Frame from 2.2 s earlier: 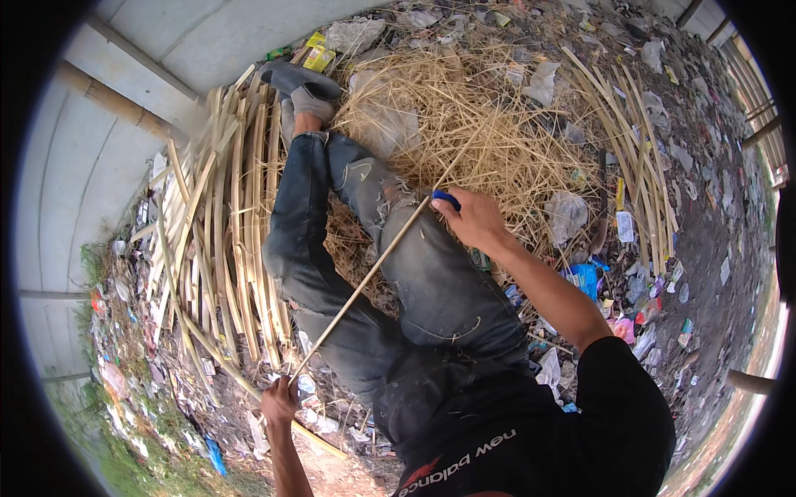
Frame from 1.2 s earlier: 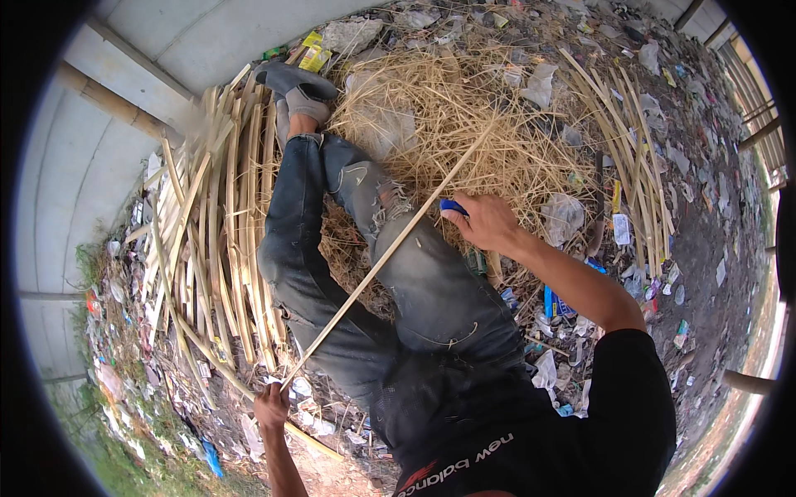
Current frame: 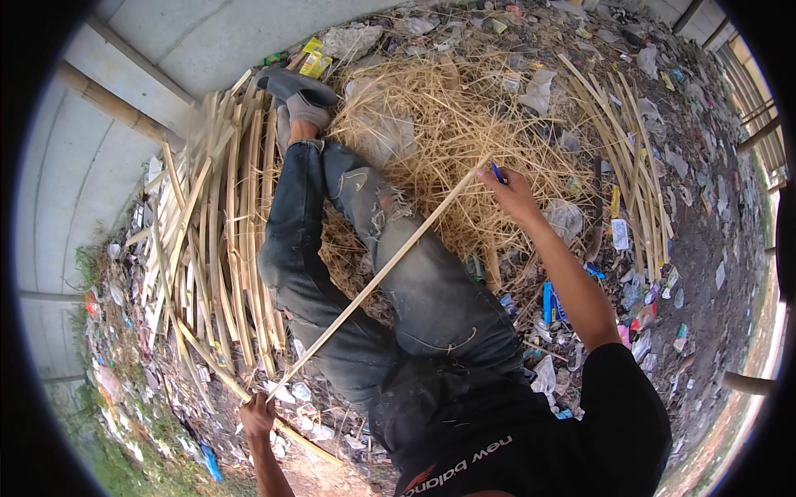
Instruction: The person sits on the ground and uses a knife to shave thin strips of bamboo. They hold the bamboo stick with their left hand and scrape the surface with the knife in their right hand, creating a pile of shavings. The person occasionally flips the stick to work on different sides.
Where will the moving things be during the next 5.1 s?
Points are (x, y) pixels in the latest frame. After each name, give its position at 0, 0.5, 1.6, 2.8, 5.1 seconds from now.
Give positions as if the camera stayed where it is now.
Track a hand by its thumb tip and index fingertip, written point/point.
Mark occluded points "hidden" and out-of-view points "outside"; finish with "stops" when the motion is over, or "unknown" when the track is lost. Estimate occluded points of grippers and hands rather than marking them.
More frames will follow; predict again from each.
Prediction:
pale shaved bamboo strip: (381, 275) (382, 279) (385, 278) (411, 251) hidden
small blue-handled knife: (499, 174) (464, 211) (509, 169) (468, 201) (559, 218)
left hand: (269, 396)/(264, 401) (290, 385)/(278, 383) (319, 370)/(301, 376) (358, 326)/(348, 333) unknown
right hand: (480, 171)/(488, 186) (439, 217)/(443, 217) (500, 162)/(510, 174) (449, 196)/(450, 203) (554, 199)/(550, 199)

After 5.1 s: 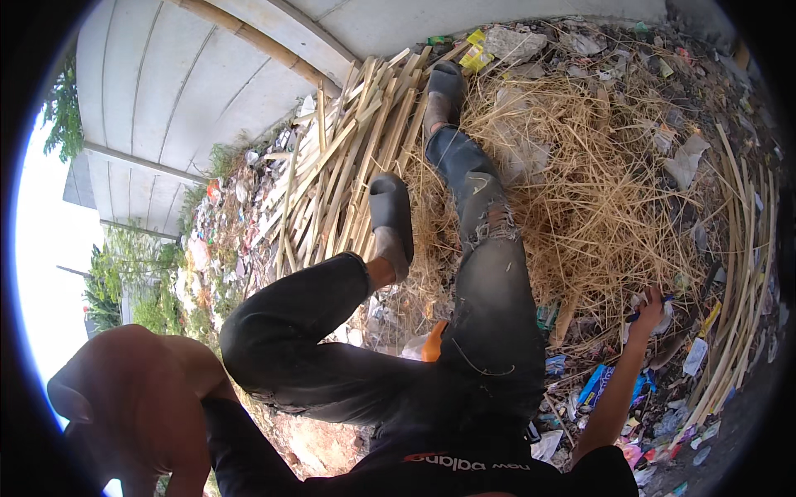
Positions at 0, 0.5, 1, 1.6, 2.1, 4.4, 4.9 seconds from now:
small blue-handled knife: (649, 308) (655, 292) hidden hidden hidden (604, 344) hidden
long dark machete: hidden hidden hidden hidden hidden (688, 312) (706, 324)
right hand: (655, 287)/(652, 283) (638, 286)/(640, 284) (622, 296)/(633, 292) (610, 272)/(621, 267) (611, 279)/(622, 274) (651, 359)/(667, 362) (686, 356)/(682, 363)

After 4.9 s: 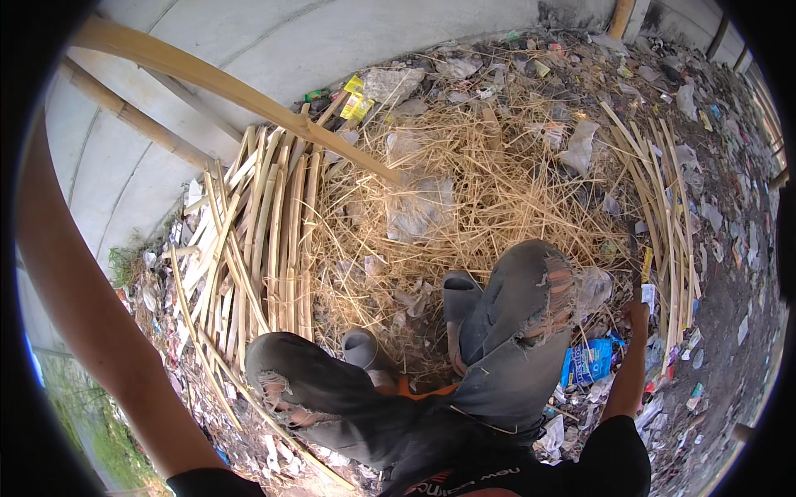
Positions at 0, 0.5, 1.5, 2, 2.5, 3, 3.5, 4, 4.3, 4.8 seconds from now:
yellow-green bamboo slat: hidden (280, 58) (300, 19) (308, 7) (275, 25) (282, 24) (275, 29) (280, 33) (262, 17) (253, 21)
long dark machete: (634, 267) (708, 201) (410, 157) (378, 170) (354, 204) (529, 66) (767, 154) hidden (472, 104) (426, 178)
right hand: (627, 298)/(627, 305) (679, 259)/(678, 258) (450, 216)/(441, 258) (445, 220)/(434, 261) (423, 268)/(418, 278) (442, 258)/(424, 274) (551, 229)/(450, 219) (752, 217)/(585, 141) (481, 170)/(460, 213) (432, 215)/(427, 254)

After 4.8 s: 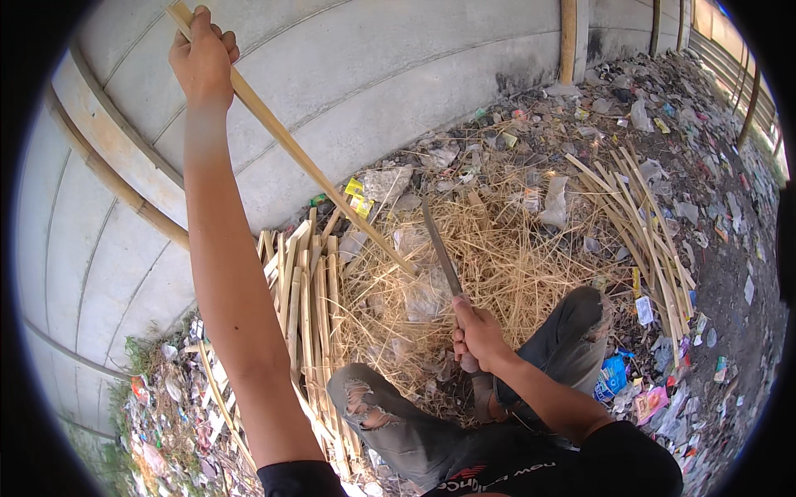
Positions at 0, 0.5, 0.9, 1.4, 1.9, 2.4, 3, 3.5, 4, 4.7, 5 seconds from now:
yellow-green bamboo slat: (286, 140) (287, 139) (280, 138) (288, 137) (296, 128) (311, 123) (296, 133) (308, 136) (319, 132) stops
long dark machete: (446, 265) (442, 287) (498, 165) (545, 144) (474, 154) (415, 212) (444, 207) (485, 166) (431, 208) (435, 166) (424, 298)
left hand: (203, 8)/(206, 25) (213, 1)/(206, 29) outside/(201, 32) outside/(219, 15) outside/(231, 12) outside/(256, 4) outside/(233, 19) outside/(235, 18) outside/(245, 2) outside/(258, 7) outside/(258, 3)
right hand: (455, 291)/(456, 319) (446, 315)/(451, 339) (455, 289)/(445, 309) (489, 255)/(468, 278) (468, 261)/(454, 285) (434, 275)/(434, 301) (463, 274)/(458, 303) (500, 240)/(482, 277) (469, 281)/(468, 320) (443, 283)/(433, 301) (426, 333)/(429, 350)

